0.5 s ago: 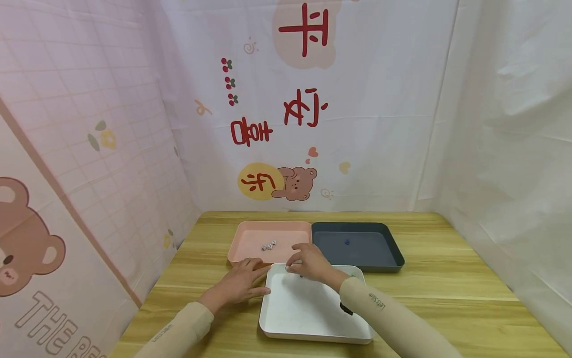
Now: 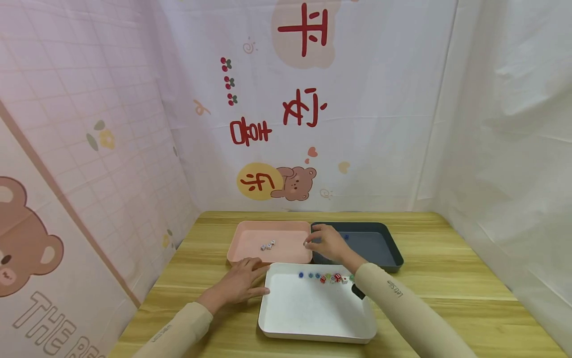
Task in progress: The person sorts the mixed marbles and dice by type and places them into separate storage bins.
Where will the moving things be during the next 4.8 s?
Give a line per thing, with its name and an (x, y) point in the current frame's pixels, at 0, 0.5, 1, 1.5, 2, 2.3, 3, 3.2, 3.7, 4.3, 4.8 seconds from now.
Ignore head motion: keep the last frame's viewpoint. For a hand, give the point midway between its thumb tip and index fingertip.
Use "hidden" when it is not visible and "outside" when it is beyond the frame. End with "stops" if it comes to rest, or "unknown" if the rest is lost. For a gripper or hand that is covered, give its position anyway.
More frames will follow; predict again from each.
clear green glass marble: (307, 246) (331, 240) (343, 239) (353, 242) stops
right hand: (306, 247) (332, 241) (345, 240) (355, 244) (356, 244) (358, 243) (356, 243) (354, 242) (347, 240) (332, 244) (315, 250)

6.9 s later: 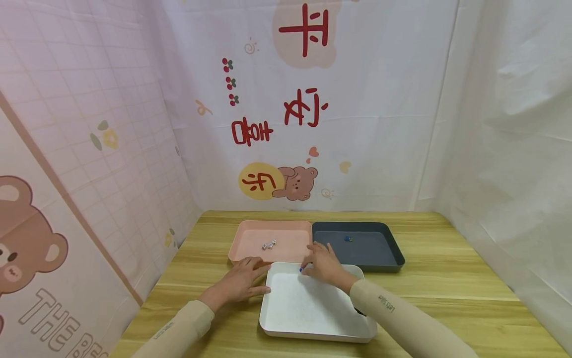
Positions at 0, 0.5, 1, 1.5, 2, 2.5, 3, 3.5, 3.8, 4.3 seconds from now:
dark blue glass marble: (302, 268) (308, 252) (327, 241) (348, 233) (360, 238) (353, 241) (348, 239) stops
right hand: (303, 274) (310, 257) (328, 242) (349, 233) (362, 239) (355, 241) (358, 240) (355, 240) (352, 239) (348, 238)

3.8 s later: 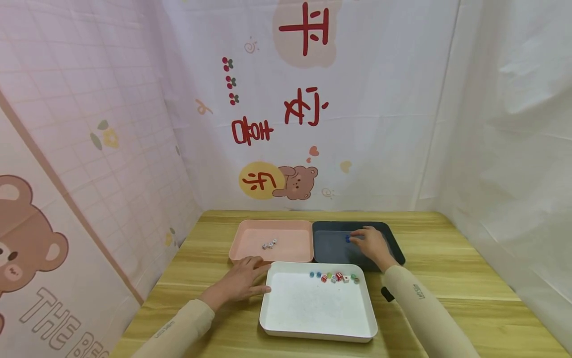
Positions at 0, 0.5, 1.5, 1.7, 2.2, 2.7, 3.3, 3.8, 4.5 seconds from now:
right hand: (353, 239) (349, 238) (320, 259) (316, 263) (313, 267) (326, 271) (358, 286) (359, 286) (355, 283)

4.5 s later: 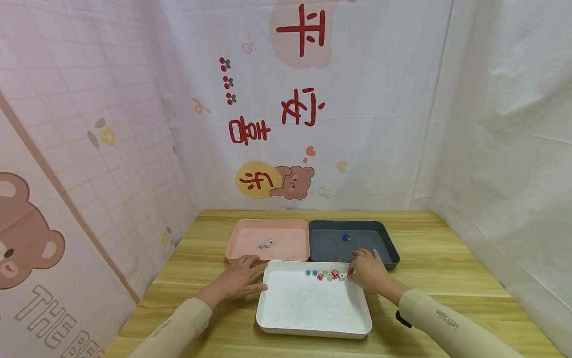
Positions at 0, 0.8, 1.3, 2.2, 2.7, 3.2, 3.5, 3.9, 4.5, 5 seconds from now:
green glass marble: (349, 274) (347, 262) (346, 255) (350, 243) (350, 242) (346, 236) (346, 236) (346, 236) hidden hidden
right hand: (350, 281) (347, 265) (348, 256) (352, 244) (354, 239) (359, 241) (355, 243) (350, 246) (351, 251) (350, 256)

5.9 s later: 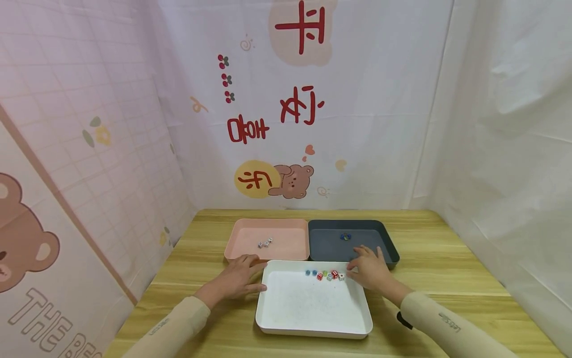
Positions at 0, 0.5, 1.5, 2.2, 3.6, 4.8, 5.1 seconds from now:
green glass marble: (349, 273) (349, 274) (346, 273) (344, 264) (350, 251) (349, 239) (349, 239)
right hand: (350, 276) (351, 280) (347, 276) (345, 269) (351, 254) (357, 246) (355, 246)

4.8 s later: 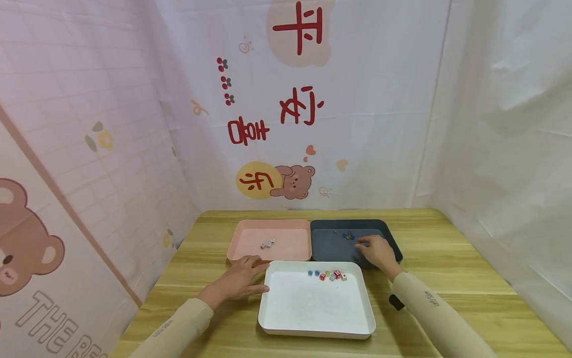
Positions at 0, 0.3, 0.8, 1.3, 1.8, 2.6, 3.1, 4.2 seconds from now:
left hand: (269, 279) (268, 279) (269, 279) (274, 275) (288, 273) (316, 278) (324, 278) (324, 278)
right hand: (358, 246) (357, 246) (357, 252) (359, 268) (361, 276) stops

